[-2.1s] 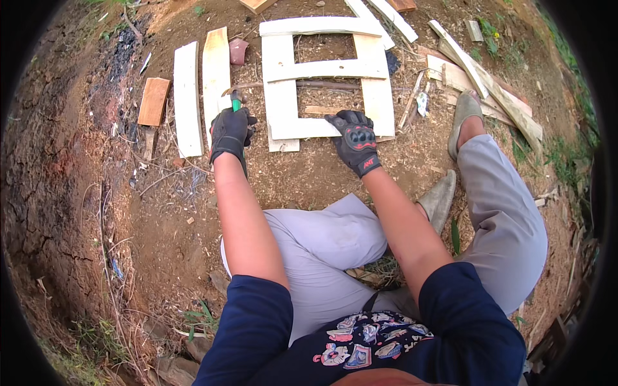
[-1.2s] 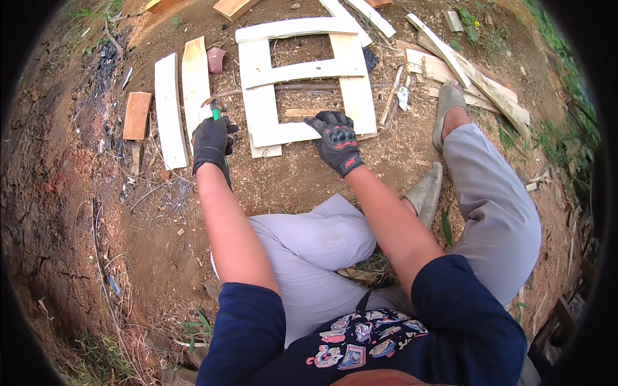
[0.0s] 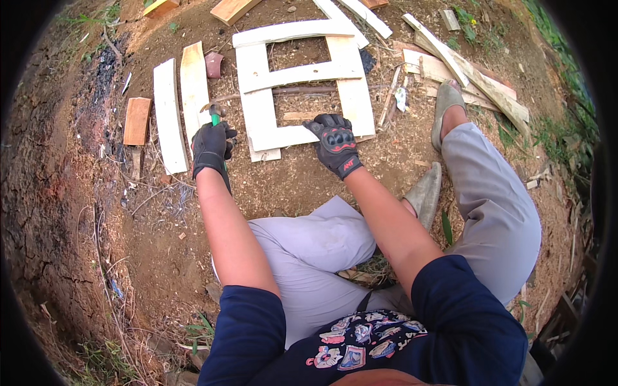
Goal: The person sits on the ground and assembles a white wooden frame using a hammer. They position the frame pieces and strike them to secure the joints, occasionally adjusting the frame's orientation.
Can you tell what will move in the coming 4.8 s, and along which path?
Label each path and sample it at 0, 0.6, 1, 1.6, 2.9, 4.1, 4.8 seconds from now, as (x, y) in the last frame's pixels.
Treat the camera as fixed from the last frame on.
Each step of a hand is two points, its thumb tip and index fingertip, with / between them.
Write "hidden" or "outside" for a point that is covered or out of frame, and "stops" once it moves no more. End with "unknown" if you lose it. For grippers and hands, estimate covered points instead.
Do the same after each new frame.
green-handled claw hammer: (215, 123) (230, 129) (231, 129) (234, 125) stops
left hand: (221, 124)/(227, 125) (234, 128)/(241, 130) (236, 130)/(242, 134) (237, 128)/(243, 135) stops
right hand: (321, 136)/(307, 127) (356, 149)/(379, 124) (361, 141)/(375, 124) stops

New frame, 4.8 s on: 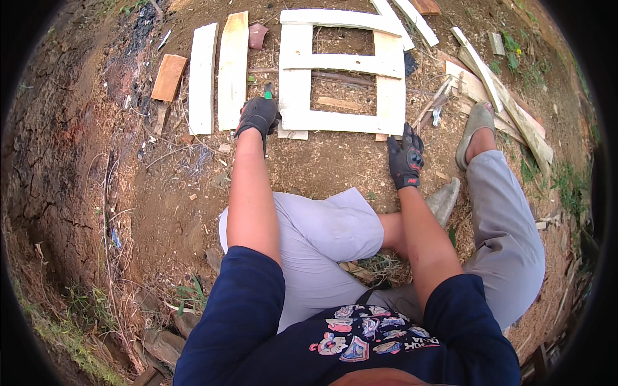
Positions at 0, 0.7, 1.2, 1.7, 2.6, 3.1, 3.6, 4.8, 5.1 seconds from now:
green-handled claw hammer: (267, 98) (352, 82) (502, 113) (502, 129) (495, 127) (499, 132) (492, 134) (484, 133) (487, 137)
left hand: (272, 103)/(275, 109) (342, 61)/(354, 62) (268, 90)/(262, 82) (207, 149)/(205, 145) (193, 154)/(190, 150) (198, 156)/(195, 150) (236, 91)/(241, 87) (372, 119)/(373, 115) (374, 120)/(372, 118)
right hand: (391, 138)/(407, 125) (362, 122)/(369, 96) (515, 140)/(513, 143) (516, 156)/(513, 156) (513, 154)/(510, 159) (514, 155)/(513, 162) (507, 156)/(506, 163) (504, 165)/(502, 160) (504, 166)/(501, 159)

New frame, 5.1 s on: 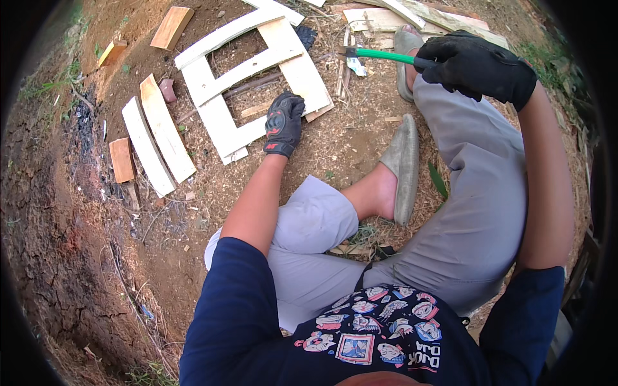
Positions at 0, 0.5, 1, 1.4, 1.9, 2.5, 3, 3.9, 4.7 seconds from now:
green-handled claw hammer: (394, 57) (397, 59) (358, 99) (341, 114) (345, 109) (340, 113) (348, 103) (347, 108) (343, 116)
left hand: (301, 105)/(300, 103) (305, 104)/(303, 102) (315, 105)/(313, 103) (317, 103)/(314, 101) (316, 104)/(314, 102) (314, 105)/(312, 102) (309, 107)/(309, 95) (297, 102)/(282, 91) (298, 101)/(284, 92)
right hand: (429, 75)/(426, 69) (433, 77)/(437, 76) (383, 119)/(387, 117) (355, 137)/(359, 133) (353, 135)/(359, 135) (352, 135)/(358, 133) (354, 127)/(359, 126) stops

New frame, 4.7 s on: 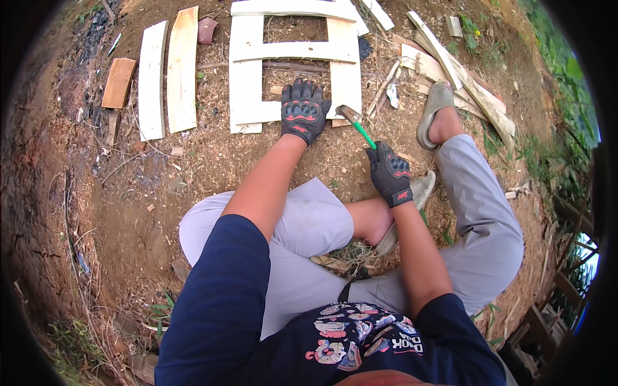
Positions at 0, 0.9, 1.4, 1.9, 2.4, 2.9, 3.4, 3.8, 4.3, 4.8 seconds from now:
green-handled claw hammer: (364, 134) (380, 128) (371, 133) (378, 132) (391, 123) (366, 132) (363, 129) (364, 129) (390, 113) (369, 128)
right hand: (373, 151)/(378, 151) (377, 147)/(382, 149) (375, 147)/(381, 149) (376, 146)/(380, 149) (377, 141)/(382, 143) (368, 149)/(374, 149) (369, 149)/(374, 150) (374, 145)/(381, 146) (382, 139)/(387, 138) (375, 145)/(380, 147)

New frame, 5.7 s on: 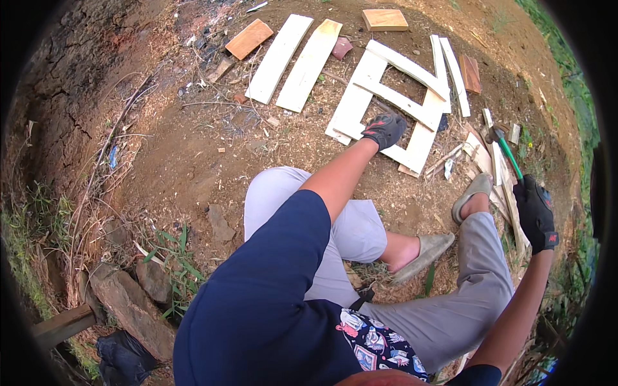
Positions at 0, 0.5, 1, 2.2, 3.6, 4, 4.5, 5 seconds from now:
green-handled claw hammer: (510, 157) (507, 176) (509, 184) (467, 163) (463, 165) (469, 161) (441, 128) (459, 144)
white wooden frame: (394, 101) (394, 101) (394, 101) (394, 101) (394, 101) (394, 101) (384, 103) (382, 91)
left hand: (406, 125)/(402, 126) (246, 120)/(242, 109) (248, 122)/(243, 120) (450, 184)/(452, 181) (447, 200)/(451, 194) (450, 180)/(449, 175) (410, 125)/(408, 121) (409, 131)/(404, 128)
right hand: (517, 188)/(520, 189) (517, 203)/(517, 212) (518, 207)/(518, 216) (461, 185)/(459, 183) (453, 190)/(454, 191) (461, 174)/(457, 179) (427, 131)/(425, 134) (446, 149)/(444, 151)

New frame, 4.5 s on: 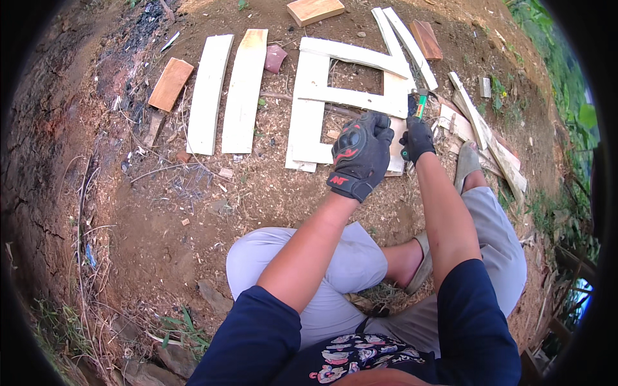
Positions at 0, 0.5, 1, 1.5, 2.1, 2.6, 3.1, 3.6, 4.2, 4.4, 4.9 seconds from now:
green-handled claw hammer: (420, 109) (447, 127) (417, 195) (417, 196) (416, 193) (424, 190) (431, 160) (433, 157) (430, 158) (420, 163) (426, 168)
white wooden frame: (351, 100) (344, 89) stops
left hand: (389, 134)/(385, 128) (389, 135)/(381, 131) (404, 133)/(397, 130) (401, 135)/(399, 131) (401, 134)/(399, 131) (403, 137)/(400, 133) (406, 141)/(403, 137) (404, 141)/(403, 139) (403, 141)/(401, 138) (403, 141)/(402, 139) (380, 120)/(373, 118)
right hand: (406, 117)/(405, 121) (434, 138)/(431, 139) (409, 204)/(405, 208) (404, 205)/(402, 209) (403, 205)/(401, 208) (414, 201)/(410, 207) (428, 183)/(431, 176) (427, 182)/(430, 173) (426, 182)/(427, 174) (422, 186)/(423, 181) (418, 192)/(422, 184)

